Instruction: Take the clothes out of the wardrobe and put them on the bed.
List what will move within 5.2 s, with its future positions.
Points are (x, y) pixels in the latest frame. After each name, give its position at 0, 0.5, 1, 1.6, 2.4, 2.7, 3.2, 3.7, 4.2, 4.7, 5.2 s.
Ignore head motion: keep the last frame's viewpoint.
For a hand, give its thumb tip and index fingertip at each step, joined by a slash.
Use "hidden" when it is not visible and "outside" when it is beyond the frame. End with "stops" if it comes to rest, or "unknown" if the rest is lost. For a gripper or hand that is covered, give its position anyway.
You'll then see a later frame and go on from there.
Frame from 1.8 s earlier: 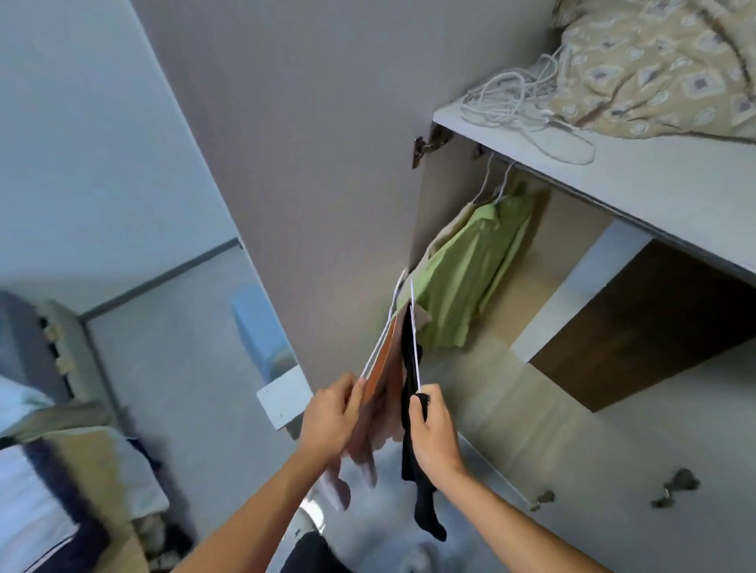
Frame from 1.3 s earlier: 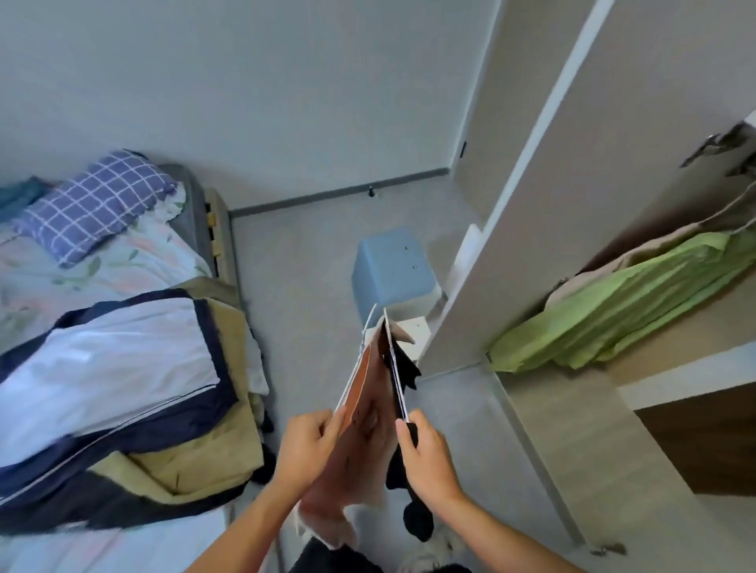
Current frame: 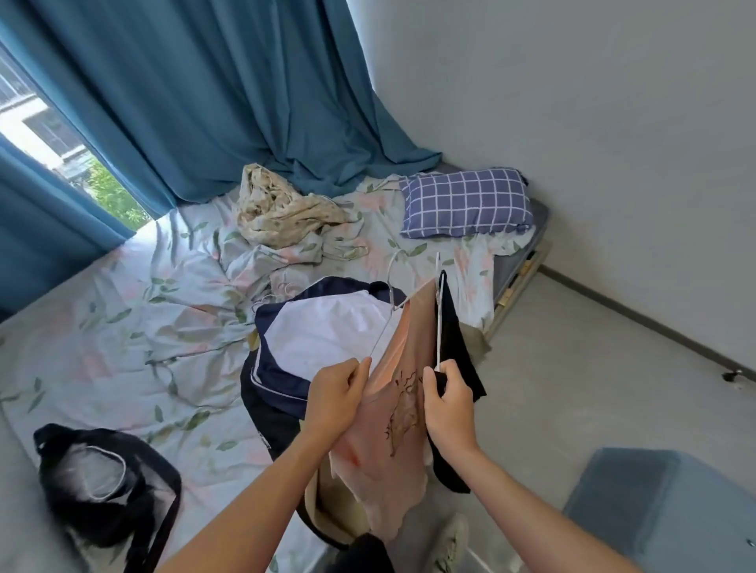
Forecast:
peach printed T-shirt on hanger: (384, 425) (341, 403) (313, 423) (283, 436) stops
black long-sleeve top on hanger: (456, 372) (418, 362) (392, 368) (381, 379) stops
left hand: (365, 359)/(348, 391) (295, 340)/(279, 362) (257, 352)/(255, 362) (308, 340)/(305, 329) outside outside unknown
right hand: (429, 368)/(435, 388) (344, 330)/(348, 342) (297, 331)/(303, 337) (358, 334)/(365, 326) outside outside unknown

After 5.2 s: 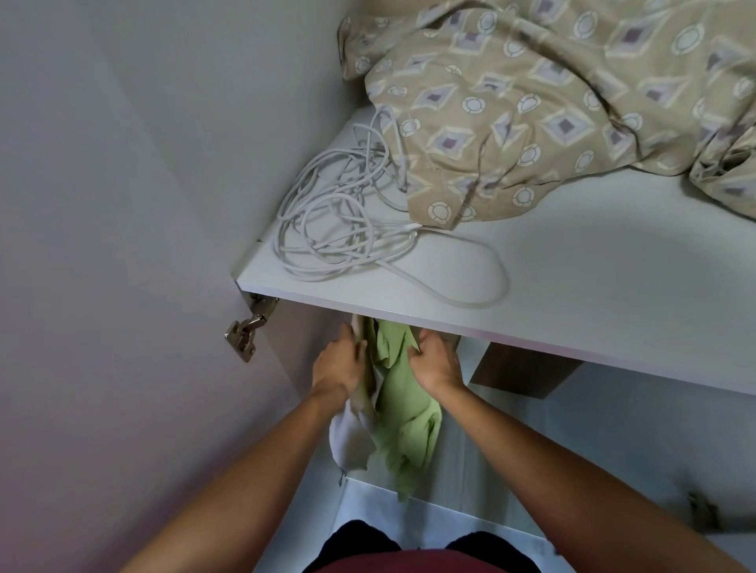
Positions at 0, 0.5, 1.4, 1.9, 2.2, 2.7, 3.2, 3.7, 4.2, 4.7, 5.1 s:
lime green zip jacket on hanger: (405, 402) (417, 409) (411, 560) outside outside outside outside outside outside outside outside
beige ribbed top on hanger: (353, 408) (357, 420) outside outside outside outside outside hidden hidden outside outside
left hand: (362, 340)/(349, 340) (365, 337)/(360, 349) outside outside outside unknown
right hand: (411, 348)/(416, 348) (417, 334)/(419, 360) outside outside outside unknown

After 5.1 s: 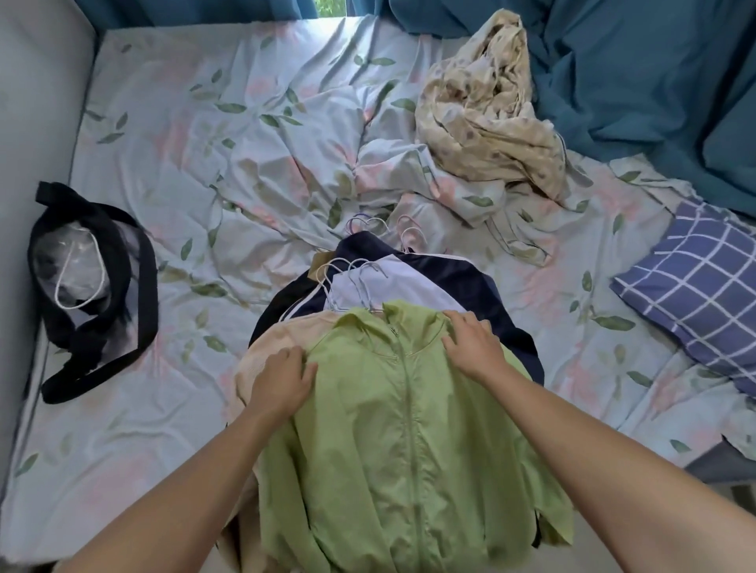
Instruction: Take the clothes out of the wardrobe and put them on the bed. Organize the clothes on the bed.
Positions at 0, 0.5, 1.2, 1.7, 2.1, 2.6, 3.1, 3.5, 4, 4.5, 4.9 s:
lime green zip jacket on hanger: (408, 437) (407, 435) (503, 522) outside outside outside outside (709, 383) (634, 367) (650, 359) (650, 359)
left hand: (315, 361)/(305, 365) (328, 352)/(311, 348) outside outside outside outside outside outside (642, 259)/(628, 263) (616, 296)/(599, 283) (503, 366)/(482, 347)
right hand: (446, 337)/(446, 316) (455, 311)/(471, 331) outside outside outside outside outside outside (752, 254)/outside (725, 275)/(725, 260) (591, 339)/(589, 321)

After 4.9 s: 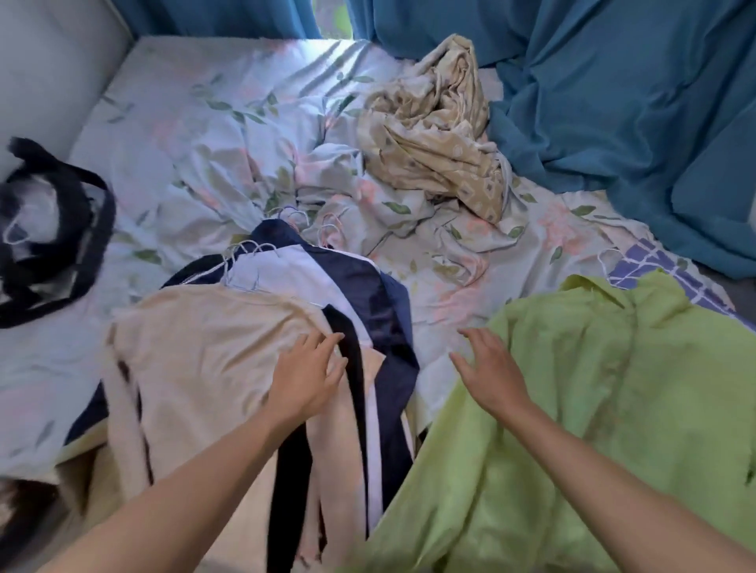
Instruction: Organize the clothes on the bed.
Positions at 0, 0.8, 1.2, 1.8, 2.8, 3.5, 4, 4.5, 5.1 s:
beige ribbed top on hanger: (219, 390) (219, 390) (260, 412) (254, 413) (188, 443) outside hidden hidden hidden
left hand: (342, 358)/(339, 340) (184, 309)/(177, 289) (180, 300)/(173, 303) (181, 323)/(174, 308) (9, 325)/outside outside unknown
right hand: (454, 354)/(461, 336) (282, 317)/(298, 297) (285, 313)/(300, 305) (298, 314)/(294, 311) (277, 325)/(276, 329) unknown

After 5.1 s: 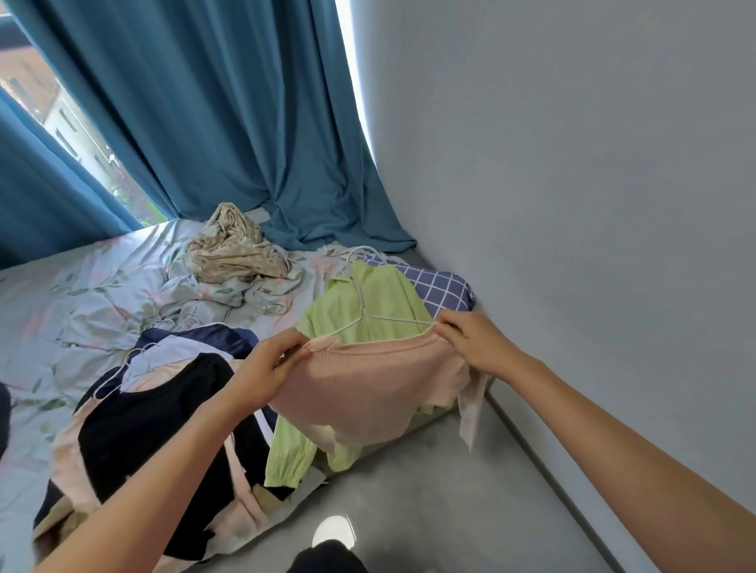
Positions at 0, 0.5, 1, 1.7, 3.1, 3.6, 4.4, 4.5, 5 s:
black long-sleeve top on hanger: (154, 437) (154, 437) (154, 437) (154, 437) (154, 437) (129, 416) (113, 388) (125, 389) (253, 410)
beige ribbed top on hanger: (372, 388) (382, 371) (379, 348) (387, 353) (391, 330) stops
left hand: (310, 346)/(310, 358) (319, 325)/(306, 339) (315, 314)/(317, 310) (335, 297)/(333, 295) (112, 408)/(103, 402) (104, 405)/(100, 408) (69, 391)/(71, 400) (85, 386)/(85, 400) (197, 382)/(189, 402)
right hand: (435, 327)/(442, 341) (429, 297)/(434, 307) (403, 275)/(410, 281) (396, 271)/(396, 269) (196, 365)/(200, 351) (194, 355)/(195, 357) (216, 315)/(228, 321) (234, 308)/(244, 313) (344, 327)/(350, 336)

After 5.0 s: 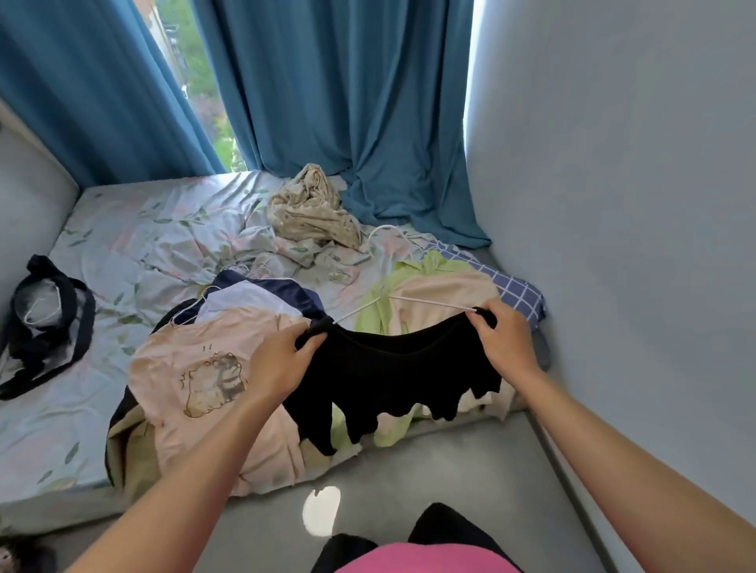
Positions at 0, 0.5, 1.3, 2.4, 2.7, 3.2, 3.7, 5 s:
peach printed T-shirt on hanger: (213, 388) (213, 388) (213, 388) (213, 388) (216, 378) (210, 377) (205, 367) (399, 369)
black long-sleeve top on hanger: (396, 372) (441, 383) (437, 350) (431, 326) stops
left hand: (323, 332)/(312, 349) (387, 306)/(371, 327) (391, 276)/(389, 276) (211, 340)/(204, 329) (169, 336)/(157, 329) (163, 334)/(154, 345) (160, 328)/(150, 342) (364, 318)/(336, 340)
right hand: (470, 311)/(474, 322) (514, 302)/(518, 311) (464, 261)/(467, 263) (274, 324)/(275, 315) (241, 321)/(241, 308) (236, 313)/(241, 313) (222, 308)/(229, 308) (447, 319)/(460, 331)

